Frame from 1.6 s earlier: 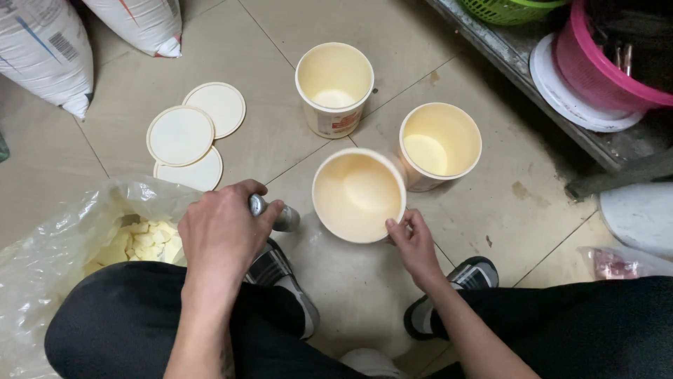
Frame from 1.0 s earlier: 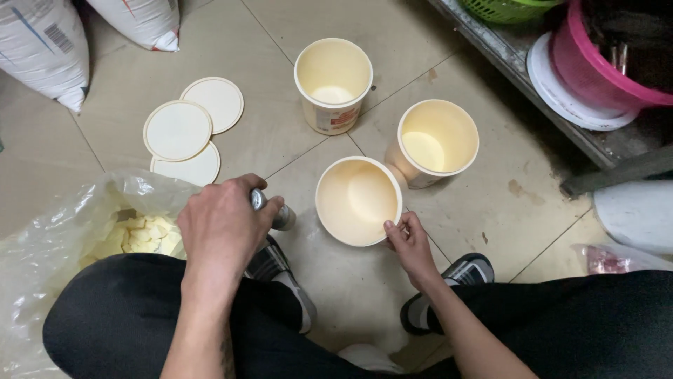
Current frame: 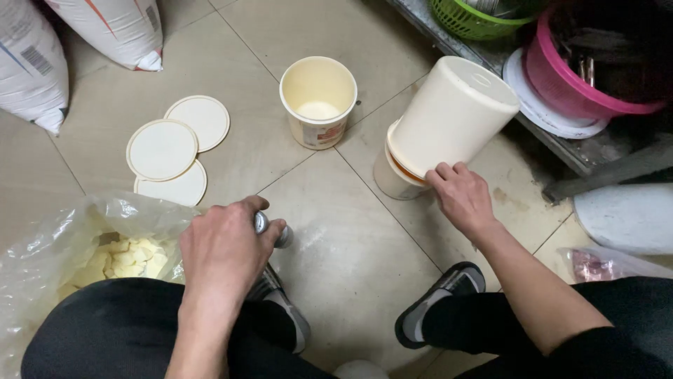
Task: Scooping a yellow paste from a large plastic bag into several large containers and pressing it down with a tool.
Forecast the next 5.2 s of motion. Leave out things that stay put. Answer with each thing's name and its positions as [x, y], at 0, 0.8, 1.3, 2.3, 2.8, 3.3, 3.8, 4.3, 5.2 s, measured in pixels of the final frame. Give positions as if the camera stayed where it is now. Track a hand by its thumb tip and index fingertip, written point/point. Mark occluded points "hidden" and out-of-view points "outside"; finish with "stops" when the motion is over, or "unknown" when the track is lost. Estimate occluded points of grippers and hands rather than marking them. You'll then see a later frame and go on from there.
cream plastic tub: [452, 118] [456, 118] [426, 147] [335, 215] [329, 215] stops
metal pestle: [272, 228] [275, 228] [253, 220] [248, 212] [330, 152] [369, 160] [345, 164] [241, 218] [201, 250]
green plastic spoon: hidden hidden hidden hidden hidden outside [100, 305] [43, 322] outside
left hand: [281, 226]/[262, 208] [285, 228]/[267, 204] [262, 216]/[239, 191] [255, 203]/[231, 183] [332, 156]/[316, 150] [184, 195]/[120, 132] [100, 327]/[105, 327] [73, 338]/[80, 334] outside
right hand: [439, 187]/[434, 181] [435, 183]/[438, 180] [454, 186]/[457, 195] [366, 237]/[363, 253] [370, 158]/[330, 184] [354, 162]/[350, 175] [345, 187]/[345, 184] [243, 232]/[254, 226] [193, 262]/[201, 256]

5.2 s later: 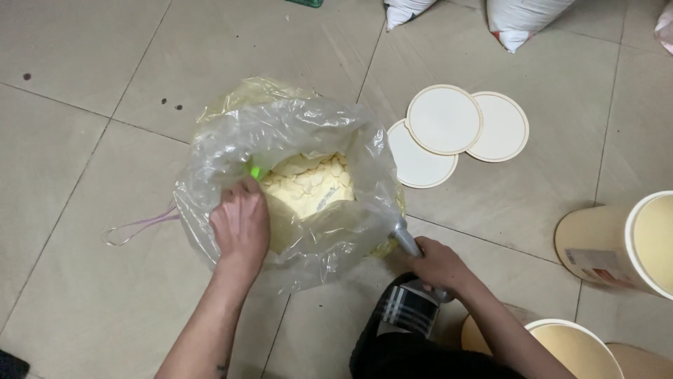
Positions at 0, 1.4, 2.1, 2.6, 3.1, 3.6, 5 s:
metal pestle: [416, 255] [422, 266] [405, 263] [398, 254] [422, 263] [470, 277] outside
green plastic spoon: [256, 173] [293, 200] [318, 217] [315, 218] [307, 210] [308, 202] outside
lump of pale yellow paste: hidden [343, 212] [341, 213] [337, 207] [332, 194] [340, 187] outside
left hand: [247, 198]/[246, 192] [271, 234]/[278, 220] [306, 226]/[309, 226] [303, 227]/[304, 235] [293, 218]/[302, 222] [293, 211]/[301, 212] outside/[600, 373]
right hand: [405, 259]/[407, 254] [403, 270]/[414, 269] [397, 270]/[405, 272] [393, 266]/[400, 257] [415, 277]/[424, 266] [462, 294]/[465, 281] outside

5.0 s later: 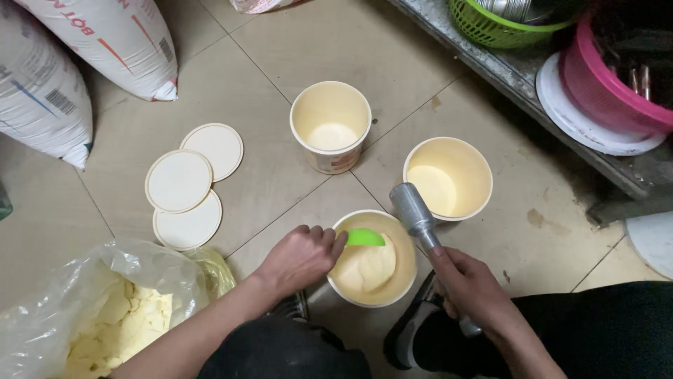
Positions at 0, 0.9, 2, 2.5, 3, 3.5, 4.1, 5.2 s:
cream plastic tub: [371, 259] [371, 259] [371, 259] [366, 265] [367, 251] [351, 284] [358, 284] [363, 289]
metal pestle: [433, 251] [391, 251] [383, 258] [300, 234] [274, 242] [332, 261] [348, 261] [345, 258]
green plastic spoon: [359, 238] [127, 352] outside hidden hidden hidden hidden hidden
left hand: [325, 250]/[330, 236] outside [379, 324]/[416, 275] [311, 226]/[304, 221] [285, 232]/[277, 226] [347, 257]/[329, 245] [365, 253]/[346, 244] [362, 257]/[341, 245]
right hand: [435, 250]/[424, 268] [387, 253]/[388, 267] [389, 243]/[364, 250] [397, 255]/[407, 271] [406, 246]/[406, 249] [396, 264]/[388, 283] [388, 282]/[389, 272] [384, 288]/[384, 286]

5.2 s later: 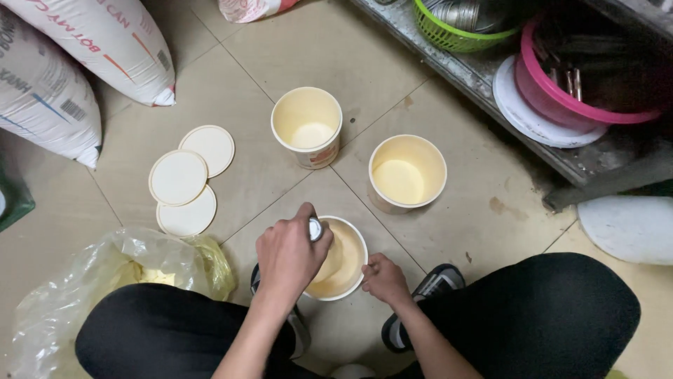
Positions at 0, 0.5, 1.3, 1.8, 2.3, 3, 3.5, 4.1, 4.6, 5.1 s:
metal pestle: [314, 234] [307, 235] [304, 231] [325, 241] [318, 229] [336, 243] [319, 221] [329, 254] [311, 246] [306, 244]
left hand: [328, 233]/[311, 224] [318, 236]/[307, 224] [312, 231]/[301, 222] [337, 239]/[324, 225] [331, 227]/[317, 216] [346, 243]/[332, 226] [328, 212]/[312, 201] [335, 255]/[327, 242] [319, 249]/[310, 239] [318, 242]/[306, 234]
right hand: [362, 267]/[364, 266] [362, 265]/[364, 265] [361, 266]/[364, 264] [362, 265]/[364, 264] [362, 266]/[364, 264] [362, 267]/[364, 265] [364, 266]/[367, 264] [362, 264]/[366, 262] [363, 266]/[367, 262] [362, 250]/[371, 237]

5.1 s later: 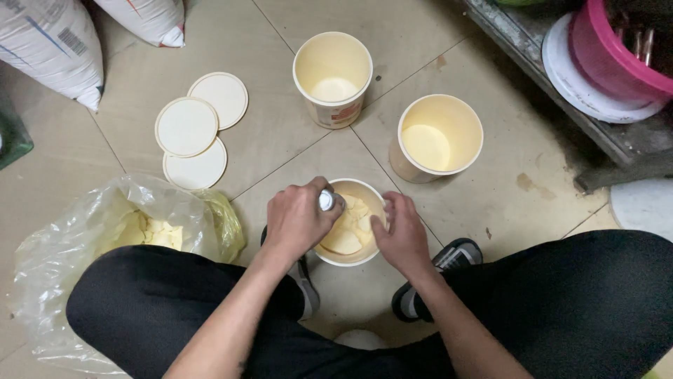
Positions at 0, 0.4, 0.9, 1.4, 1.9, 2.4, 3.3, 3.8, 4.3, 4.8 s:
cream plastic tub: [346, 222] [346, 222] [346, 222] [346, 222] [346, 222] [346, 222] [346, 222] [346, 222] [332, 216] [345, 217]
metal pestle: [327, 203] [417, 164] [464, 137] [453, 137] [428, 137] [400, 147] [347, 172] [341, 213] [336, 209] [326, 200]
lump of pale yellow paste: [343, 240] [343, 240] [349, 237] [342, 227] [333, 201] [145, 241] hidden hidden [162, 235] [162, 235]
left hand: [340, 202]/[327, 193] [371, 177]/[362, 138] [338, 252]/[345, 229] [339, 216]/[340, 212] [326, 230]/[321, 192] [159, 255]/[131, 241] [376, 188]/[346, 152] [349, 219]/[338, 205] [346, 208]/[333, 199] [336, 198]/[323, 189]
right hand: [383, 215]/[393, 203] [400, 176]/[399, 163] [439, 146]/[442, 135] [428, 150]/[433, 136] [405, 149]/[410, 136] [388, 155]/[388, 140] [347, 192]/[345, 179] [386, 224]/[394, 212] [363, 216]/[371, 217] [378, 219]/[382, 218]

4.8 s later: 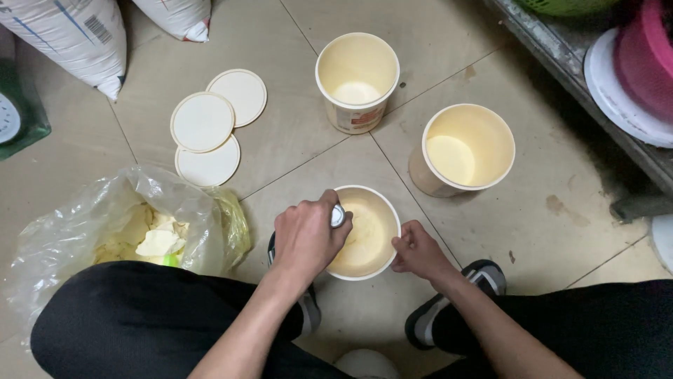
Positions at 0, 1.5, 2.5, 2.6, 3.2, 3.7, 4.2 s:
metal pestle: [338, 218] [343, 225] [345, 236] [343, 235] [343, 233] [344, 240] [346, 243]
left hand: [349, 217]/[335, 205] [353, 229]/[342, 215] [352, 240]/[341, 226] [353, 238]/[343, 222] [352, 234]/[341, 221] [353, 245]/[340, 229] [357, 248]/[343, 231]

